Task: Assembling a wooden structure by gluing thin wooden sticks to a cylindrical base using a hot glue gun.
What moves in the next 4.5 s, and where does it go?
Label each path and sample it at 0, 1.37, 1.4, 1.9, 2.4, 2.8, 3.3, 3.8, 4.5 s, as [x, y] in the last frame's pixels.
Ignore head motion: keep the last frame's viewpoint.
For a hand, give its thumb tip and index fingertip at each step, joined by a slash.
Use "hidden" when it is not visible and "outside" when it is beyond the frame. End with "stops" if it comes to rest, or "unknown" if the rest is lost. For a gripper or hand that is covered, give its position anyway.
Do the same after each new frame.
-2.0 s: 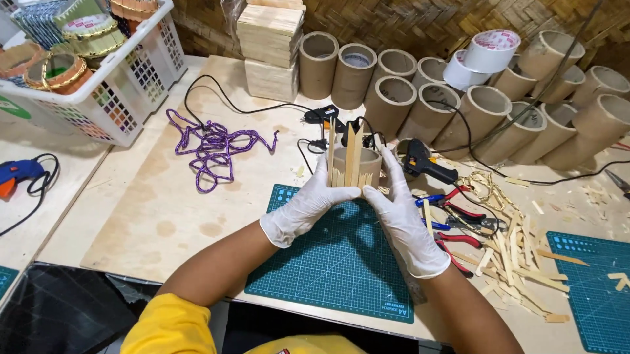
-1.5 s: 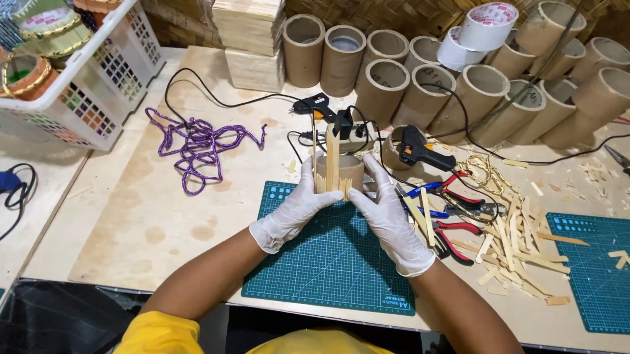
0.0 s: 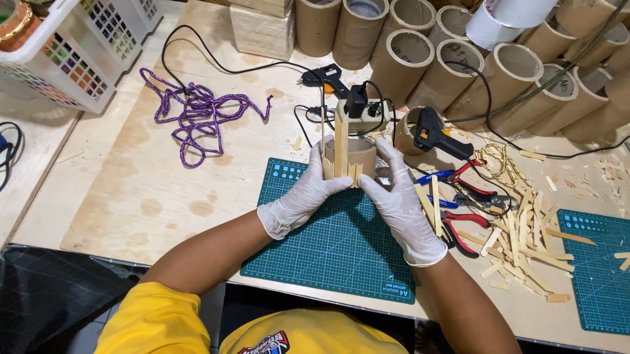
large black hot glue gun: [435, 135] [435, 135] [435, 135] [431, 128] [437, 131] [444, 170] [397, 191] [394, 187] [392, 190]
left hand: [360, 181]/[336, 134] [355, 176]/[331, 133] [355, 175]/[332, 132] [346, 169]/[335, 134] [349, 177]/[333, 134] [341, 170]/[322, 131] [346, 178]/[328, 132] stops
right hand: [358, 177]/[378, 134] [357, 178]/[364, 156] [357, 178]/[364, 156] [436, 158]/[440, 122] [442, 156]/[448, 131] [427, 194]/[432, 172] [394, 213]/[390, 180] [384, 204]/[384, 179] [379, 207]/[381, 184]

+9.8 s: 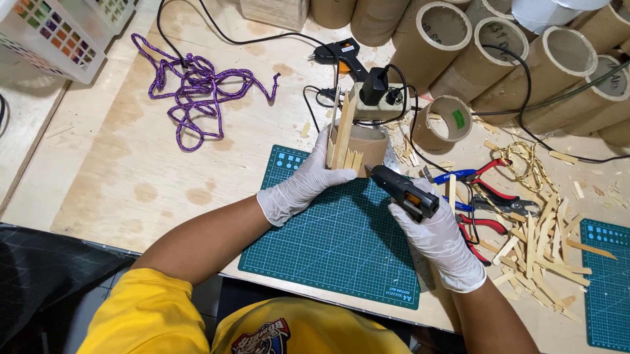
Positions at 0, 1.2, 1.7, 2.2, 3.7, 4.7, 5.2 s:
large black hot glue gun: [406, 192] [405, 192] [406, 192] [401, 192] [458, 126] stops
long pointed wooden stick: hidden hidden hidden hidden [531, 233] [395, 158] [402, 165]
right hand: [391, 206]/[403, 186] [392, 207]/[404, 187] [392, 206]/[407, 186] [403, 207]/[406, 197] [527, 245]/[528, 235] [391, 160]/[421, 106] [401, 150]/[424, 119]

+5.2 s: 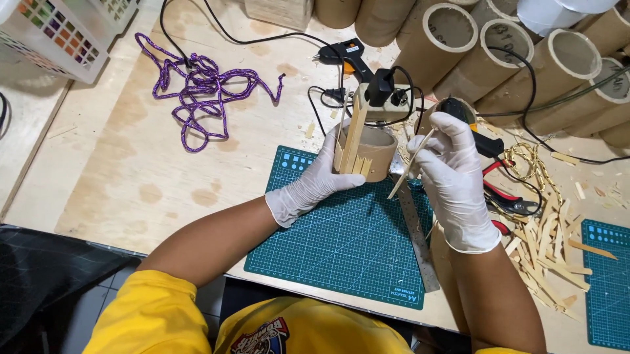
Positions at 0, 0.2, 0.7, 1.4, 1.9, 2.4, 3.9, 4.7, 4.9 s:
short cardboard cylinder with wooden sticks: [365, 152] [365, 153] [367, 154] [368, 159] [369, 159] [370, 160] stops
long pointed wooden stick: [411, 164] [420, 154] [406, 179] [397, 174] [397, 168] [399, 167] [394, 166] stops
left hand: [369, 184]/[352, 120] [368, 183]/[352, 121] [370, 185]/[353, 122] [370, 190]/[357, 125] [370, 191]/[357, 126] [369, 192]/[357, 128] [367, 194]/[358, 130] [369, 194]/[360, 129] [373, 201]/[361, 128]
right hand: [410, 149]/[432, 118] [418, 148]/[441, 116] [400, 159]/[410, 131] [404, 154]/[411, 131] [405, 146]/[410, 126] [408, 145]/[413, 122] [400, 140]/[402, 124] stops

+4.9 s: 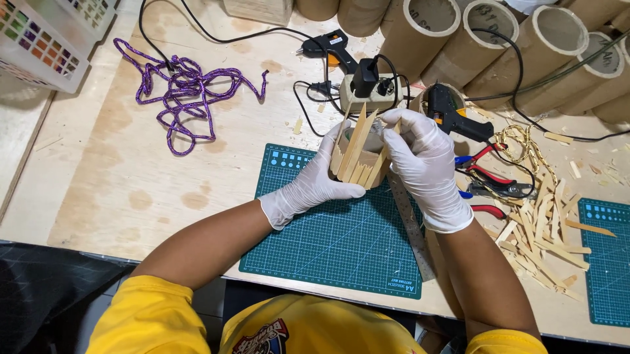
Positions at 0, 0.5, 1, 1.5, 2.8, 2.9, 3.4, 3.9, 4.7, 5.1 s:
short cardboard cylinder with wooden sticks: [360, 157] [360, 157] [348, 142] [345, 139] [344, 140] [344, 139] [344, 140] [349, 138] [350, 144] [354, 146]
large black hot glue gun: [452, 114] [452, 114] [452, 114] [452, 114] [452, 114] [452, 114] [452, 114] [443, 111] [409, 182] [404, 182]
long pointed wooden stick: [381, 157] [380, 157] [363, 128] [361, 122] [360, 124] [360, 123] [360, 123] [353, 121] [355, 128] [359, 131]
left hand: [363, 194]/[348, 121] [361, 194]/[347, 125] [356, 172]/[332, 114] [357, 167]/[329, 111] [357, 169]/[329, 110] [356, 169]/[328, 111] [355, 168]/[328, 110] [345, 163]/[329, 109] [352, 168]/[333, 115] [356, 169]/[335, 116]
right hand: [388, 129]/[390, 115] [383, 130]/[384, 118] [370, 149]/[373, 118] [352, 159]/[358, 129] [350, 161]/[357, 133] [351, 161]/[357, 133] [351, 162]/[357, 132] [452, 152]/[460, 100] [408, 200]/[409, 179] [400, 199]/[402, 183]

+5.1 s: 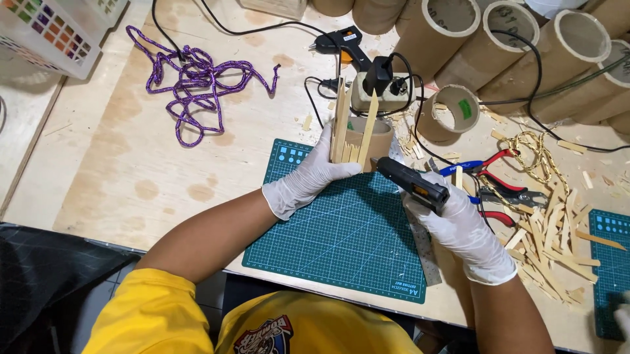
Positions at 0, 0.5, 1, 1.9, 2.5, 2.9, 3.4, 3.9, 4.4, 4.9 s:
large black hot glue gun: [412, 184] [412, 184] [412, 181] [411, 182] [410, 181] [411, 181] [411, 182] [411, 182] [408, 184] [459, 121]
right hand: [407, 201]/[410, 185] [405, 202]/[409, 186] [404, 200]/[409, 183] [397, 200]/[405, 176] [398, 200]/[405, 177] [402, 200]/[408, 177] [401, 201]/[409, 177] [402, 198]/[409, 178] [408, 198]/[415, 185] [467, 150]/[473, 115]

